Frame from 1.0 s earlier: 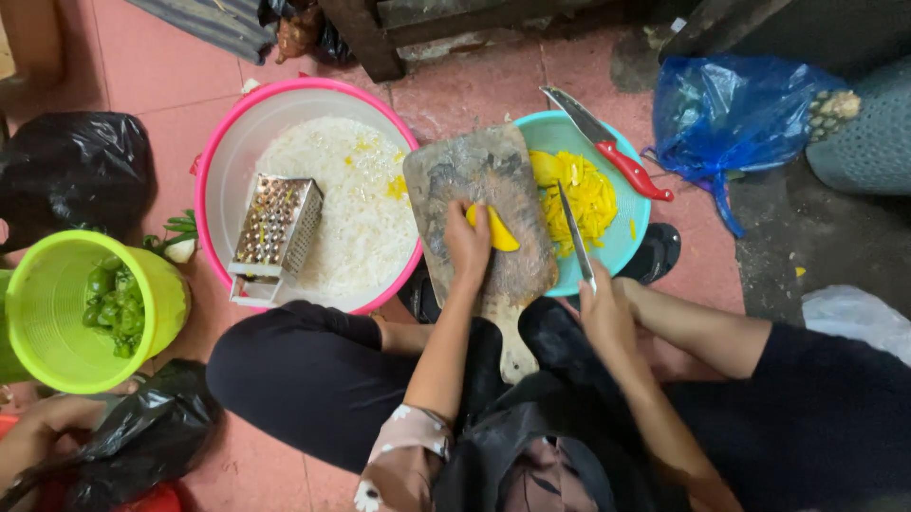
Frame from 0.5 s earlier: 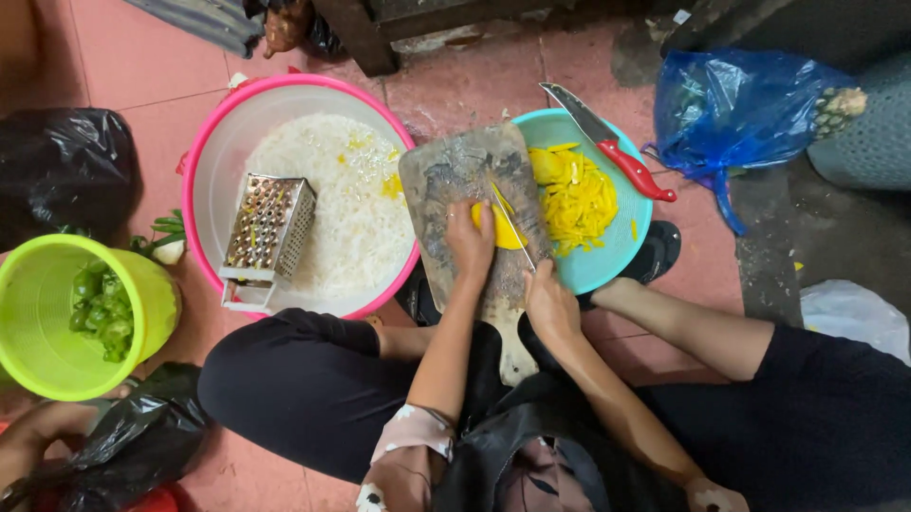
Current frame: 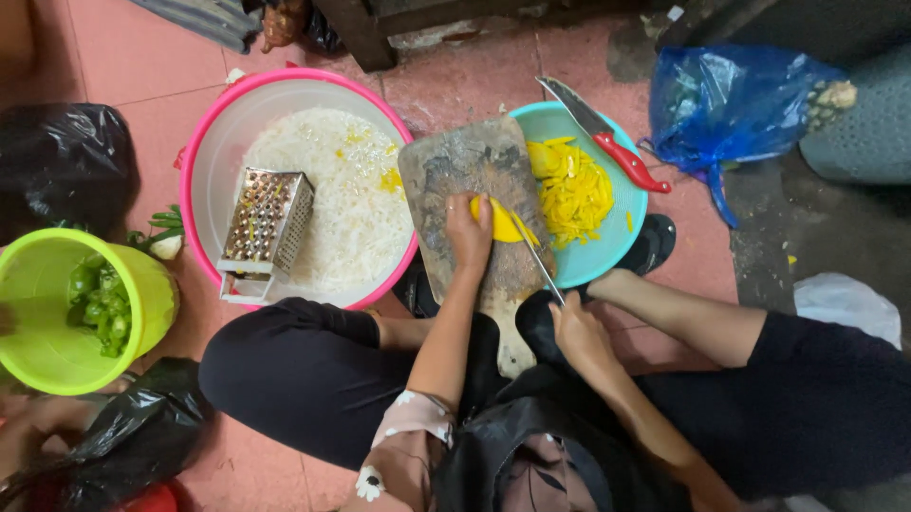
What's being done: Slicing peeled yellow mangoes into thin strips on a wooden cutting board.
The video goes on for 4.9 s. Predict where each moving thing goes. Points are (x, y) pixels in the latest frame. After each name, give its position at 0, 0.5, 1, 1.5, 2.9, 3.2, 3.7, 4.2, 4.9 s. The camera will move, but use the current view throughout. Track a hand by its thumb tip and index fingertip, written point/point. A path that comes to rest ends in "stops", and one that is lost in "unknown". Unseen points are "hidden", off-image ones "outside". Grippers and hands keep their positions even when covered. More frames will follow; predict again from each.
small steel kitchen knife: (539, 263) (551, 243) (516, 231) (540, 260) (508, 233) (517, 243) (547, 254) (528, 253) (513, 249)
peeled yellow mango piece: (500, 222) (499, 224) (499, 221) (500, 223) (498, 226) (501, 226) (494, 230) (477, 232) (479, 231)
left hand: (484, 198)/(477, 199) (484, 201)/(478, 202) (483, 199)/(479, 201) (483, 200)/(479, 204) (482, 203)/(477, 207) (481, 201)/(478, 205) (484, 205)/(476, 209) (465, 207)/(456, 208) (468, 206)/(460, 208)
right hand: (553, 310)/(571, 312) (560, 289)/(569, 281) (539, 279)/(544, 264) (562, 311)/(571, 307) (534, 269)/(535, 249) (547, 287)/(545, 274) (560, 299)/(571, 299) (547, 288)/(557, 289) (536, 288)/(542, 281)

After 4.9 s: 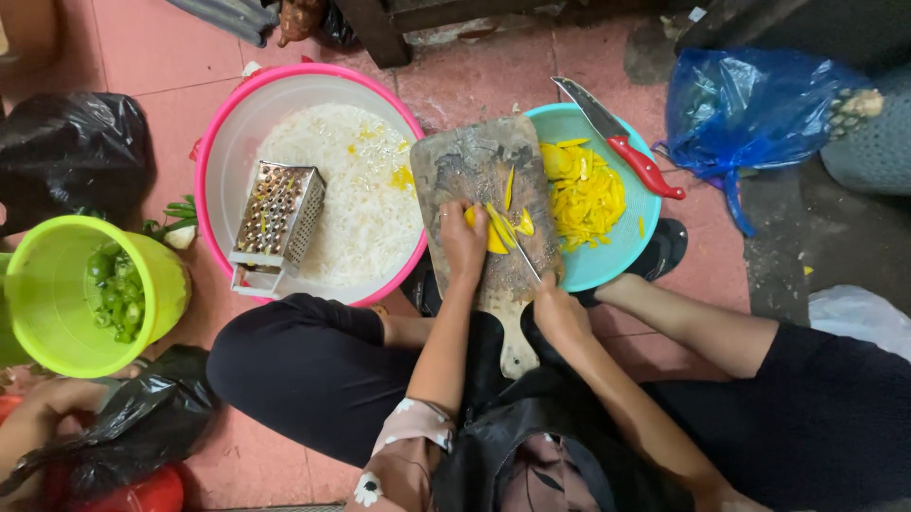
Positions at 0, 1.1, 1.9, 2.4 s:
small steel kitchen knife: (522, 253) (519, 245) (517, 232) (523, 242)
left hand: (479, 208)/(471, 210) (486, 199)/(481, 201) (483, 206)/(481, 204) (501, 242)/(490, 234)
right hand: (544, 293)/(550, 287) (539, 284)/(545, 279) (542, 272)/(542, 263) (542, 283)/(549, 274)

